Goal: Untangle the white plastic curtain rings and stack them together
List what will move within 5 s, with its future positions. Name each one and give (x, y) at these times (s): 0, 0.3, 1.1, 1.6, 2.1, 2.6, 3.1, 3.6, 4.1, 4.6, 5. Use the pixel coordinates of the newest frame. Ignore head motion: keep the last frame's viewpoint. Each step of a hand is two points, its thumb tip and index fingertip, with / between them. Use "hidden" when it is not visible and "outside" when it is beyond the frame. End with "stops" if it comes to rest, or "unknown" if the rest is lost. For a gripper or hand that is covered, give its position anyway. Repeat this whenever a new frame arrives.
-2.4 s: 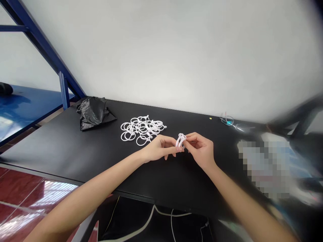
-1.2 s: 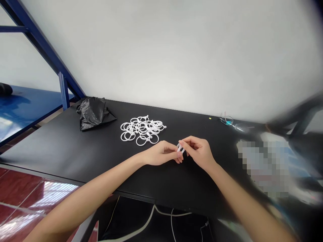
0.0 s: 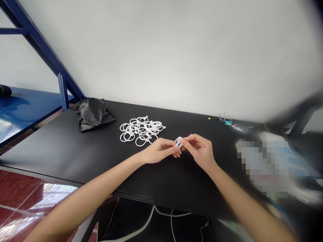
pile of white curtain rings: (142, 130) (142, 130) (142, 130) (147, 130) (143, 129) (168, 137) (176, 142) (176, 141) (176, 141) (176, 142) (176, 146)
left hand: (182, 149)/(181, 156) (182, 148)/(181, 156) (159, 130)/(156, 136) (140, 126)/(138, 122) (145, 143)/(148, 116) (172, 149)/(175, 128) (174, 153)/(176, 136) (172, 152)/(174, 138) (169, 144)/(172, 143) (170, 144)/(171, 144) (173, 138)/(172, 139)
right hand: (182, 141)/(182, 144) (182, 141)/(181, 142) (189, 136)/(186, 132) (174, 140)/(176, 132) (142, 139)/(145, 119) (167, 143)/(168, 128) (177, 148)/(177, 135) (184, 146)/(182, 136) (175, 150)/(176, 146) (178, 145)/(180, 149) (179, 142)/(179, 143)

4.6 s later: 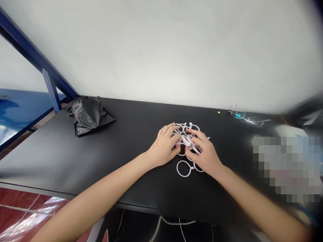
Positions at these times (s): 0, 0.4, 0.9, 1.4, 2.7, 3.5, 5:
stack of white curtain rings: hidden (179, 139) (174, 137) (181, 139) (190, 148) (191, 157) (189, 161)
handful of white curtain rings: (188, 141) (196, 141) (198, 138) (198, 137) hidden hidden hidden
left hand: (179, 145)/(180, 145) (183, 140)/(182, 141) (184, 139)/(176, 131) (187, 142)/(185, 131) (181, 137)/(203, 142) (184, 139)/(213, 159) (193, 149)/(215, 173)
right hand: (187, 146)/(190, 150) (190, 143)/(190, 145) (195, 139)/(194, 140) (195, 139)/(193, 140) (183, 156)/(185, 135) (181, 161)/(179, 143) (184, 156)/(177, 148)

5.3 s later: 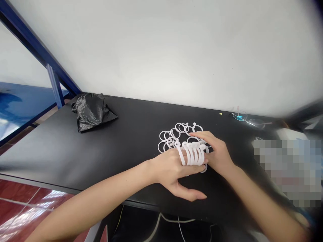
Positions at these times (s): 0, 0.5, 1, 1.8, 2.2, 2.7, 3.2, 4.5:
stack of white curtain rings: (192, 154) (189, 149) (183, 141) (178, 136) (179, 138) (181, 138) (183, 140) (186, 143)
few linked white curtain rings: hidden hidden hidden hidden (199, 145) (207, 137) (210, 139) hidden
left hand: (207, 202)/(211, 179) (208, 195)/(217, 168) (191, 137)/(192, 129) (173, 121)/(187, 124) (177, 122)/(190, 126) (177, 122)/(193, 128) (184, 127)/(194, 130) (186, 130)/(204, 137)
right hand: (195, 146)/(191, 137) (195, 145)/(192, 148) (200, 141)/(199, 138) (191, 151)/(189, 150) (194, 143)/(191, 145) (204, 136)/(204, 135) (215, 137)/(213, 135) (197, 146)/(193, 138)

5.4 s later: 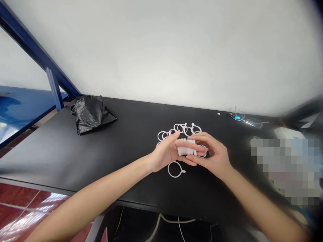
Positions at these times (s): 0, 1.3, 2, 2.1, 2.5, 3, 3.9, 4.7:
stack of white curtain rings: (187, 148) (191, 157) (193, 157) stops
left hand: (179, 128)/(207, 153) (185, 134)/(215, 156) (176, 126)/(214, 149) (176, 126)/(213, 149) (177, 126)/(213, 150) (177, 127)/(216, 160) (176, 126)/(217, 162) (175, 124)/(218, 156)
right hand: (187, 154)/(190, 140) (183, 162)/(185, 150) (185, 163)/(185, 153) (183, 164)/(186, 156) (181, 164)/(185, 153) (180, 166)/(185, 152) (181, 168)/(181, 151) (184, 167)/(187, 166)

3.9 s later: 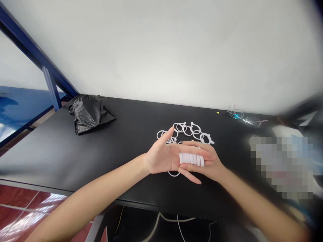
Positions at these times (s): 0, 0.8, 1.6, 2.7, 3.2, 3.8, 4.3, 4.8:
stack of white curtain rings: (192, 159) (193, 158) (194, 159) (195, 161) (192, 158) (190, 153) (191, 154) (192, 156)
left hand: (176, 125)/(216, 161) (174, 123)/(217, 155) (175, 125)/(218, 158) (175, 125)/(221, 160) (178, 126)/(219, 158) (177, 125)/(214, 151) (177, 125)/(214, 152) (179, 127)/(217, 159)
right hand: (180, 167)/(180, 150) (183, 166)/(186, 165) (184, 162)/(192, 166) (178, 161)/(188, 165) (190, 158)/(197, 163) (193, 153)/(205, 157) (189, 158)/(198, 159) (191, 152)/(198, 160)

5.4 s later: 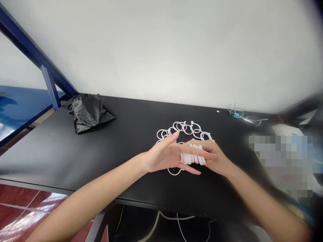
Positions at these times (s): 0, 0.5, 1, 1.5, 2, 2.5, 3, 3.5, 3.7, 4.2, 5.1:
stack of white curtain rings: (193, 157) (192, 156) (192, 156) (190, 153) (191, 156) (189, 144) (191, 146) (189, 145) (186, 147) (184, 145) (178, 145)
left hand: (181, 128)/(219, 161) (184, 130)/(219, 161) (189, 137)/(223, 167) (206, 207)/(211, 175) (211, 204)/(201, 183) (199, 156)/(208, 172) (197, 157)/(191, 134) (195, 159)/(191, 132) (191, 159)/(188, 134) (185, 152)/(191, 138) (186, 143)/(188, 141)
right hand: (189, 155)/(184, 156) (187, 159)/(180, 145) (189, 156)/(186, 160) (209, 154)/(185, 148) (184, 157)/(180, 146) (200, 154)/(193, 150) (193, 159)/(186, 147) (187, 156)/(186, 146) (186, 156)/(182, 141) (185, 150)/(186, 137) (178, 168)/(182, 134)

